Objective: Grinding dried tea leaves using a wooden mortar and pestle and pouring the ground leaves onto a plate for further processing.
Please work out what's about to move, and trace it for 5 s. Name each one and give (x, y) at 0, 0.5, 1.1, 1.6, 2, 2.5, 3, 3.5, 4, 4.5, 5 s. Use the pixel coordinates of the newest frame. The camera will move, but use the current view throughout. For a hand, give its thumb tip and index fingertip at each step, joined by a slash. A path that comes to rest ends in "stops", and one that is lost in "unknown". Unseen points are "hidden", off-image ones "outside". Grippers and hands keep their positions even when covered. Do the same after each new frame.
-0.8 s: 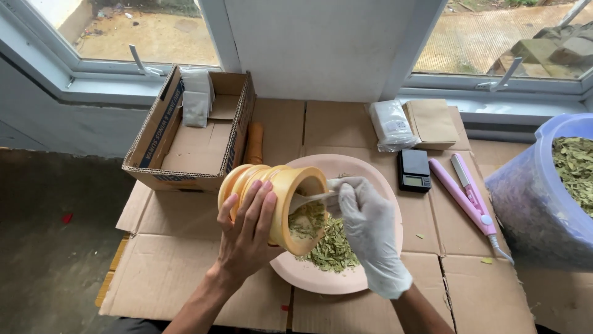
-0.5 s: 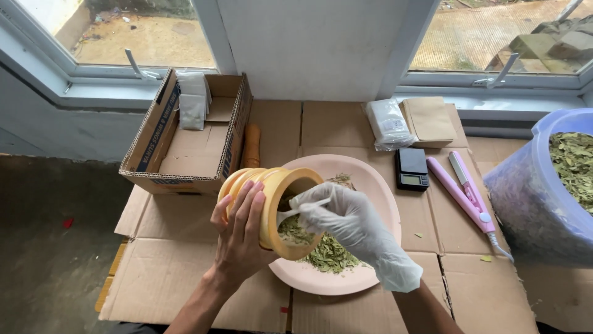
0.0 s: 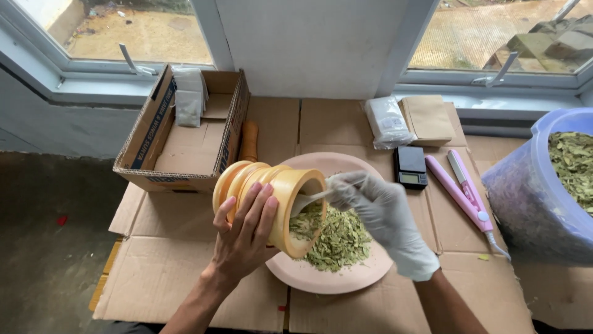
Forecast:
wooden mortar: (272, 205) (273, 205) (270, 204) (271, 204) (273, 206) (279, 200) (292, 173) (295, 160) (303, 158) (308, 168) (301, 156)
white plastic spoon: (314, 198) (330, 208) (309, 211) (314, 197) (310, 191) (303, 198) (321, 171) (328, 183) (336, 180) (346, 184) (336, 195)
left hand: (291, 223)/(273, 200) (298, 230)/(281, 203) (280, 224)/(268, 206) (287, 222)/(269, 203) (290, 227)/(264, 201) (287, 218)/(268, 189) (305, 202)/(296, 157) (296, 192)/(304, 158) (296, 169)/(306, 161) (308, 188)/(316, 172) (289, 161)/(308, 162)
right hand: (336, 193)/(330, 184) (355, 179)/(355, 187) (327, 194)/(321, 194) (340, 182)/(333, 184) (325, 185)/(318, 179) (319, 192)/(314, 188) (327, 175)/(326, 168) (353, 189)/(350, 181) (356, 191)/(351, 180) (365, 188)/(361, 176) (368, 206)/(365, 192)

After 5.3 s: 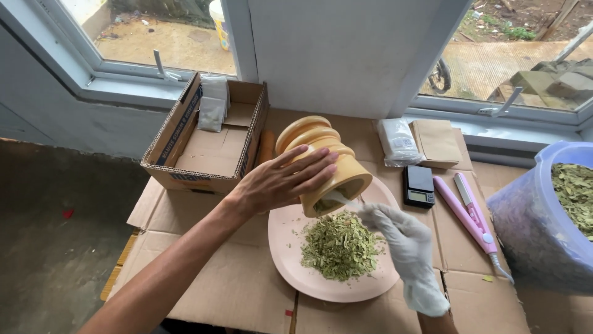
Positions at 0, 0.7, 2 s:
white plastic spoon: (347, 202) (343, 196) (364, 214)
left hand: (311, 173)/(334, 169) (308, 193)/(341, 162) (324, 173)/(360, 180)
right hand: (372, 217)/(369, 203) (363, 199)/(355, 197) (400, 217)/(386, 213)

